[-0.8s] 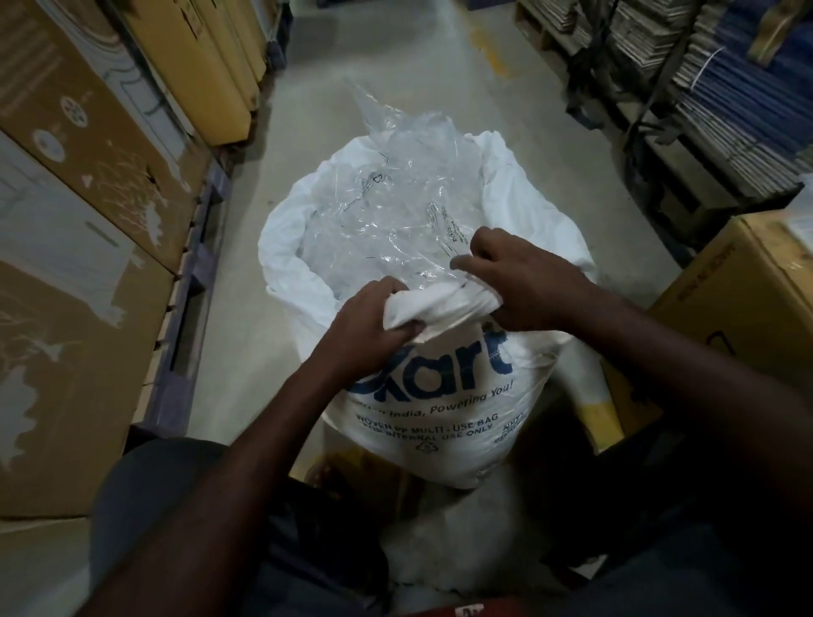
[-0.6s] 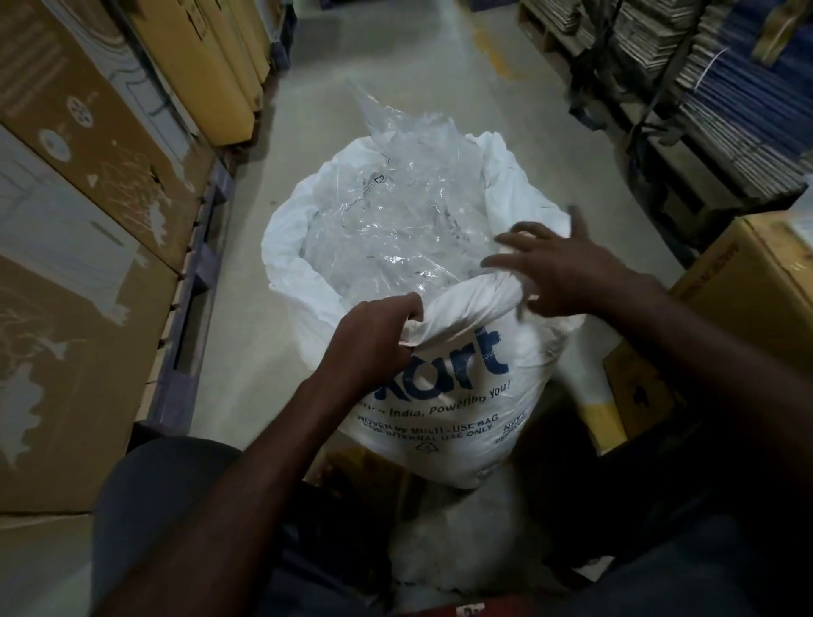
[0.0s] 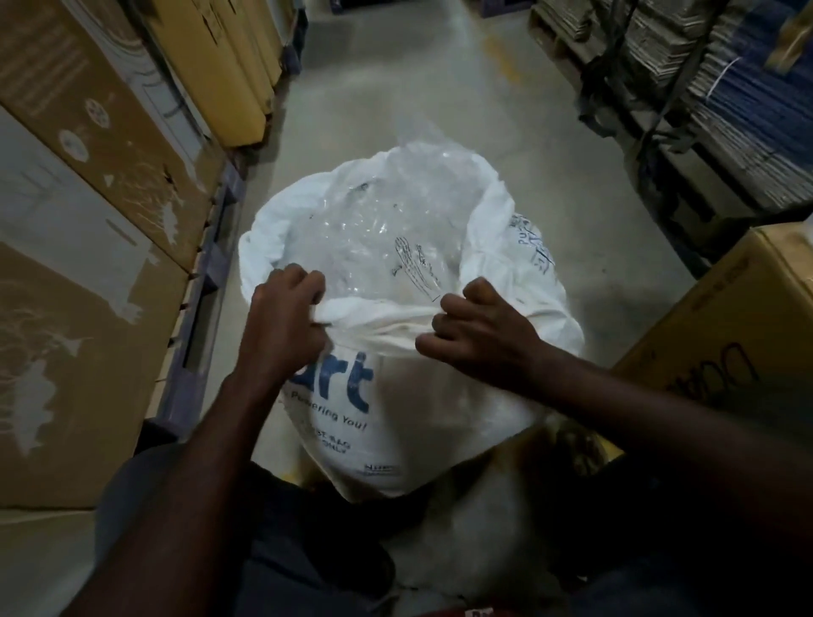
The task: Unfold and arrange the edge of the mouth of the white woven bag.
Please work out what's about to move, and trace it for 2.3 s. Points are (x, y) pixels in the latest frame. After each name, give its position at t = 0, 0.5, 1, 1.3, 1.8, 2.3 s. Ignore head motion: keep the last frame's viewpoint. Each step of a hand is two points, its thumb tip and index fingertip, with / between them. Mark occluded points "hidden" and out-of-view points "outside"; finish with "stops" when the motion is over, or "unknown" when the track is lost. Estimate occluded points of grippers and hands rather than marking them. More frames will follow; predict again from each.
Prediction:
left hand: (313, 336)/(317, 307) (384, 350)/(375, 315) (337, 346)/(350, 327) (363, 355)/(374, 341) (410, 354)/(403, 295) (434, 356)/(446, 347)
right hand: (450, 310)/(445, 335) (420, 321)/(406, 328) (482, 336)/(454, 289) (484, 315)/(471, 308) (497, 304)/(473, 268) (521, 340)/(484, 313)

